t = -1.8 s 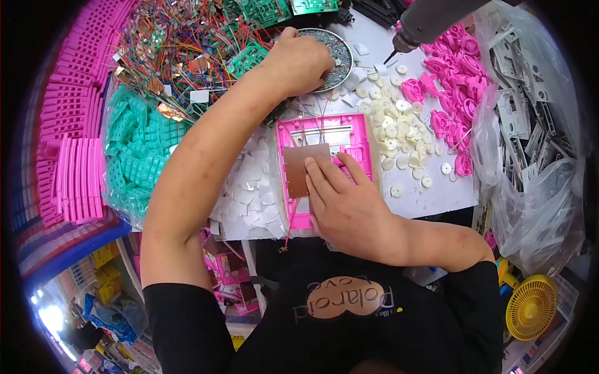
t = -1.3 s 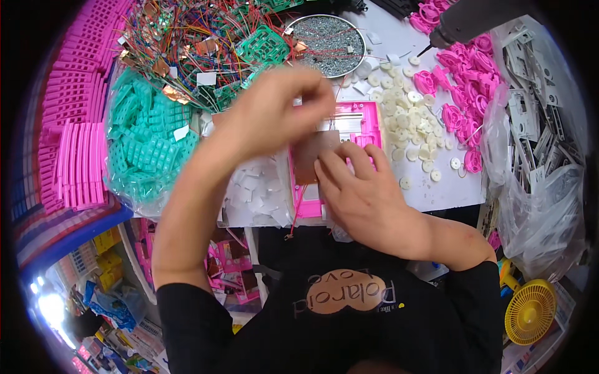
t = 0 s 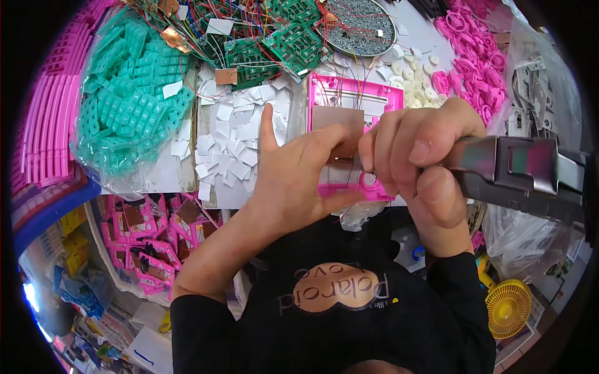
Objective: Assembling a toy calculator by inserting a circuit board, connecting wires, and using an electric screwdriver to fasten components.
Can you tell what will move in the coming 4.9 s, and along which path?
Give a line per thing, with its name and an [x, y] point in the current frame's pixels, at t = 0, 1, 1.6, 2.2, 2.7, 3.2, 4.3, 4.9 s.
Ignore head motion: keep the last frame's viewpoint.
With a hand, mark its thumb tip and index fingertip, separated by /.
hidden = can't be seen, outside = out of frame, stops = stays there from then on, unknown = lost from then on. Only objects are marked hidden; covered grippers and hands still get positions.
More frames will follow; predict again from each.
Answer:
dark grey electric screwdriver: [496, 173] [534, 163] [527, 171] [510, 193] [490, 144] [506, 161] [490, 77] hidden
copper foil tab on a wire: hidden [346, 198] [346, 198] [346, 198] [346, 198] [346, 198] [344, 198] [335, 177]
left hand: [348, 186]/[343, 129] [359, 44]/[357, 40] [369, 66]/[363, 61] [345, 169]/[347, 163] [334, 164]/[327, 161] [334, 149]/[336, 142] [333, 222]/[335, 198] [324, 179]/[322, 175]
right hand: [431, 182]/[419, 140] [555, 214]/[542, 148] [554, 217]/[542, 162] [515, 223]/[494, 161] [387, 121]/[409, 105] [516, 196]/[470, 118] [497, 101]/[470, 2] [344, 175]/[347, 166]

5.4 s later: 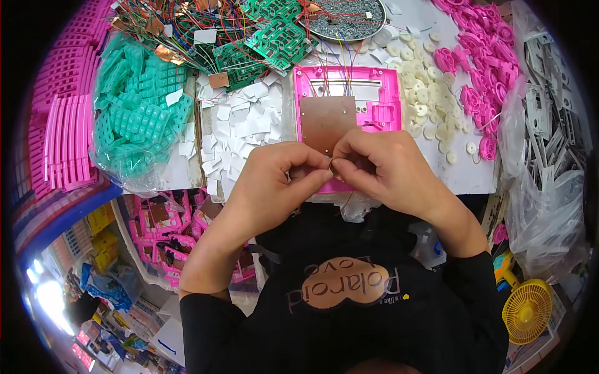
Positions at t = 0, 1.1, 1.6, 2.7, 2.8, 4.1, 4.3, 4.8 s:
left hand: [320, 176]/[320, 171] [318, 174]/[318, 171] [320, 175]/[318, 170] [322, 156]/[318, 153] [320, 156]/[318, 152] [310, 164]/[311, 150] [309, 168]/[312, 154] [282, 118]/[272, 93]
right hand: [338, 166]/[343, 160] [339, 166]/[343, 158] [341, 163]/[345, 153] [346, 181]/[337, 170] [345, 180]/[336, 170] [354, 193]/[338, 176] [358, 196]/[339, 177] [356, 196]/[345, 181]

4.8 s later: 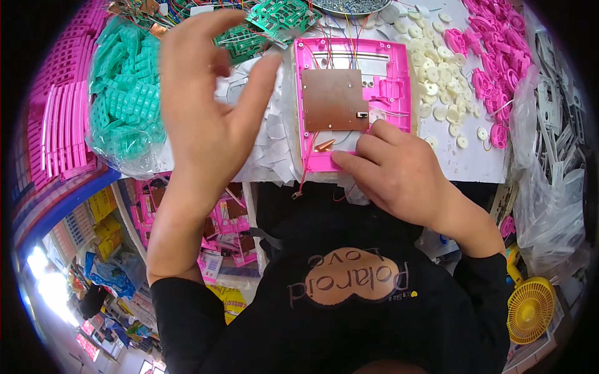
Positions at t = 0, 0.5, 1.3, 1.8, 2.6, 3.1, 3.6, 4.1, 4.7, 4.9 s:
pink calculator casing: [353, 104] [352, 103] [354, 104] [354, 104] [351, 100] [379, 107] [356, 100] [351, 100] [350, 101] [350, 107]
brown circuit board with wires: [334, 100] [332, 100] [333, 95] [333, 95] [325, 82] [370, 103] [334, 100] [334, 104] stops
red wire with metal contact: [302, 181] [270, 148] [330, 124] [368, 126] [325, 196] [386, 166] [387, 162] [396, 161] [400, 154] [394, 155]
left hand: [280, 92]/[268, 65] [287, 134]/[280, 137] [316, 137]/[318, 128] [351, 133]/[357, 123] [352, 165]/[356, 159] [352, 79]/outside [347, 172]/[368, 162] [357, 189]/[394, 165] [363, 188]/[393, 162] [364, 189]/[396, 163]
right hand: [361, 177]/[349, 161] [344, 167]/[327, 138] [368, 167]/[344, 129] [391, 134]/[384, 117] [342, 220]/[338, 211] [397, 177]/[398, 165] [403, 174]/[403, 163] [400, 168]/[400, 156] [406, 154]/[404, 146] [364, 75]/[381, 72]

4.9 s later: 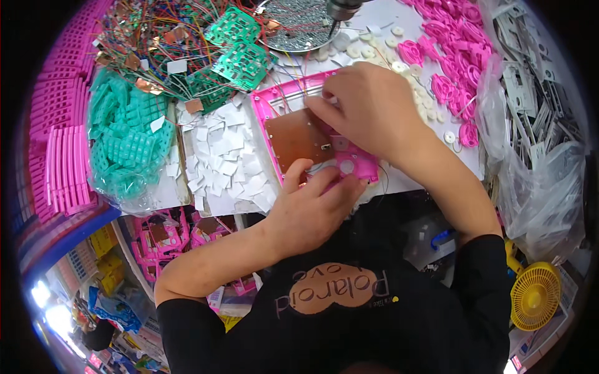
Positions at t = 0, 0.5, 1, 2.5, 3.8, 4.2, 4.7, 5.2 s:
brown circuit board with wires: [299, 140] [314, 154] [314, 154] [314, 154] [314, 154] [314, 154] [304, 143] [301, 150]
red wire with metal contact: [356, 176] [337, 180] stops
left hand: [338, 210]/[362, 182] [265, 89]/[257, 86] [297, 94]/[293, 88] [319, 121]/[314, 117] [311, 108]/[311, 101] [316, 105]/[319, 98] [239, 109]/[233, 109] [237, 116]/[237, 113]
right hand: [320, 108]/[336, 102] [310, 140]/[299, 126] [321, 83]/[310, 69] [351, 137]/[351, 129] [352, 139]/[337, 120] [342, 135]/[328, 113] [347, 146]/[332, 121] [284, 127]/[289, 113]

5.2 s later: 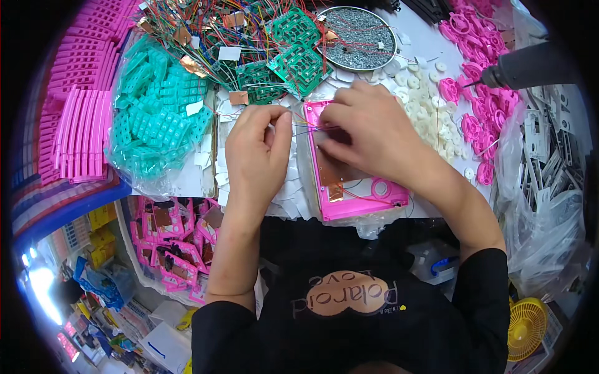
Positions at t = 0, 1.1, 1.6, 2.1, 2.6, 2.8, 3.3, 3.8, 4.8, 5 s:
brown circuit board with wires: [335, 163] [350, 161] stops
black plastic module: hidden hidden hidden hidden hidden hidden [444, 22] [420, 152] [376, 145] [376, 144]
left hand: [285, 117]/[284, 114] [334, 109]/[332, 100] [338, 118]/[336, 115] [340, 133]/[343, 126] [335, 151]/[342, 142] [328, 163]/[337, 153] [338, 158]/[344, 147] [328, 134]/[332, 128] [345, 134]/[347, 126] [343, 136]/[348, 127]
right hand: [329, 138]/[337, 126] [349, 109]/[350, 97] [357, 119]/[350, 102] [379, 132]/[361, 100] [394, 134]/[373, 97] [443, 58]/[437, 46] [449, 35]/[454, 25] [415, 164]/[418, 115] [381, 167]/[376, 130] [381, 167]/[376, 131]

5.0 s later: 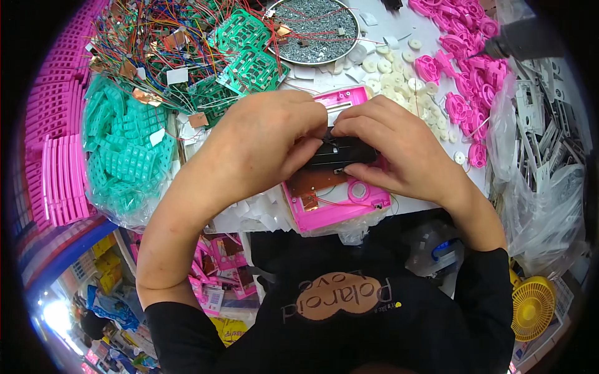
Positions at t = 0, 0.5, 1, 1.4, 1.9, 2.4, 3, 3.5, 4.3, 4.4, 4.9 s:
dark grey electric screwdriver: [524, 39] [524, 39] [524, 39] [524, 39] [524, 39] [524, 39] [503, 20] outside [515, 239] [504, 232] [513, 188]
black plastic module: [341, 151] [340, 153] [340, 152] [334, 153] [324, 155] [324, 159] [333, 156] stops
left hand: [307, 143]/[310, 133] [307, 145]/[309, 140] [303, 144]/[308, 137] [305, 144]/[314, 136] [305, 175]/[322, 156] [322, 145]/[312, 138] [323, 38]/[310, 37] [331, 26]/[317, 31] [330, 181]/[329, 177] [329, 180]/[328, 176] [323, 183]/[308, 146]
right hand: [356, 169]/[343, 133] [354, 168]/[343, 130] [353, 166]/[340, 128] [356, 166]/[339, 137] [359, 176]/[340, 147] [360, 175]/[343, 145] [398, 126]/[406, 55] unknown

